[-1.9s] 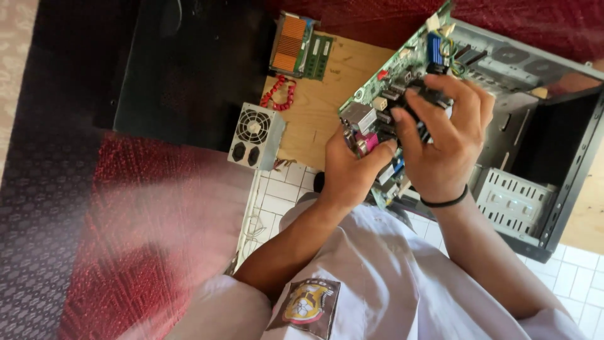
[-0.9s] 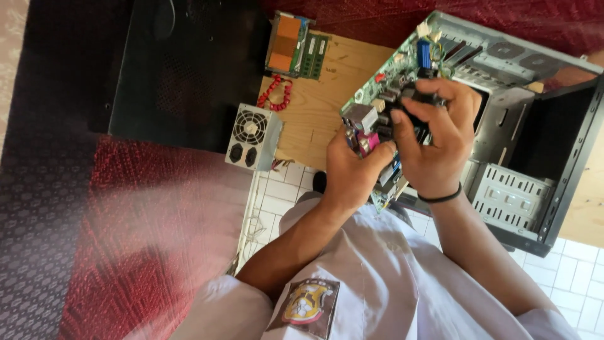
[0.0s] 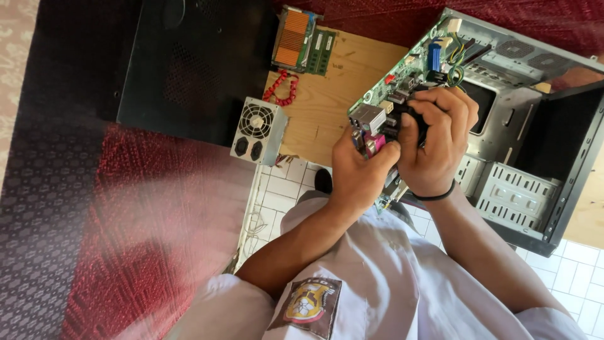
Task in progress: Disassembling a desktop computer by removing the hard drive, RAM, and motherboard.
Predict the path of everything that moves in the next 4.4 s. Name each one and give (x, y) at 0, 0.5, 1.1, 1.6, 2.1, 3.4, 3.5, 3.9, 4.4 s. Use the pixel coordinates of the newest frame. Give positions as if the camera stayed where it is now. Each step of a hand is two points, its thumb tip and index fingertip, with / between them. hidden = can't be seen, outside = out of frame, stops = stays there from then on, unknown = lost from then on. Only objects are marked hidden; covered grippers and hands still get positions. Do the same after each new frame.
green motherboard: (406, 109) (402, 112) (386, 110) (343, 110) (266, 82) (293, 105) (310, 87) (366, 91) (367, 119)
round CPU cooler with fan: (417, 118) (418, 122) (487, 109) (524, 131) outside (355, 48) stops
square CPU chip: hidden hidden (396, 97) (347, 101) (264, 74) (293, 98) (316, 80) (380, 86) (377, 106)
left hand: (393, 144)/(384, 133) (389, 143)/(379, 137) (361, 132)/(349, 121) (309, 130)/(299, 101) (231, 117)/(215, 95) (263, 143)/(250, 156) (279, 129)/(267, 124) (316, 129)/(311, 116) (321, 150)/(328, 156)
right hand: (408, 111)/(411, 104) (406, 113)/(410, 107) (560, 102)/(538, 94) (539, 140)/(546, 120) outside (369, 27)/(370, 24) (381, 36)/(378, 26) (446, 77)/(443, 75) (406, 115)/(432, 81)

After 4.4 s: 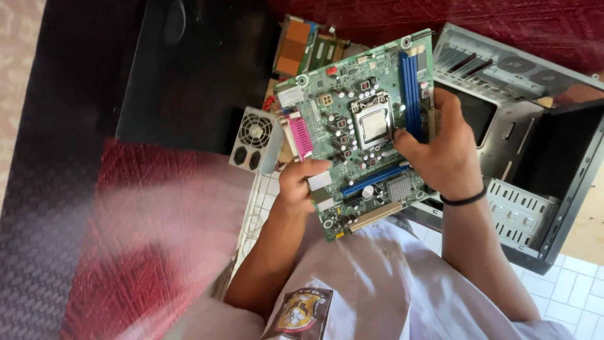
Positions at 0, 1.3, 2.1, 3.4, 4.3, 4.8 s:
green motherboard: (363, 137) (375, 173) (376, 174) (349, 162) (248, 178) (227, 205)
square CPU chip: (374, 124) (383, 154) (383, 153) (360, 141) (361, 71) (319, 100)
left hand: (317, 165)/(323, 172) (327, 189)/(324, 172) (330, 186)/(327, 172) (334, 162)/(327, 163) (227, 199)/(229, 200) (216, 244)/(209, 239)
right hand: (402, 135)/(430, 102) (436, 100)/(443, 106) (408, 136)/(411, 92) (351, 146)/(362, 126) (373, 70)/(370, 62) (329, 105)/(330, 99)

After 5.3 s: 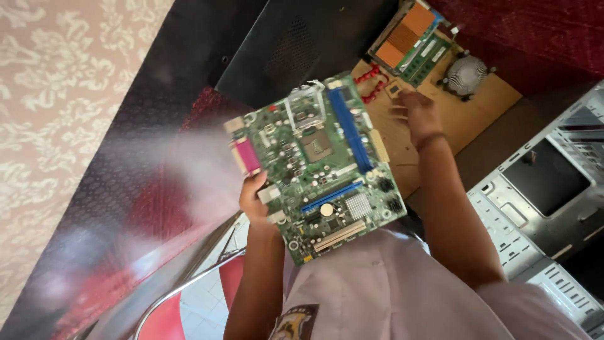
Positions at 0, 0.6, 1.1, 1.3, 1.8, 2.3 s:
green motherboard: (316, 168) (417, 154) (410, 144) (407, 141) (402, 150) (395, 147)
left hand: (263, 173)/(266, 172) (386, 131)/(369, 119) (394, 127)/(371, 112) (401, 129)/(383, 114) (399, 137)/(393, 128) (385, 136)/(377, 129)
right hand: (409, 94)/(398, 94) (461, 170)/(448, 179) (504, 225)/(497, 211) (549, 265)/(538, 257) outside outside

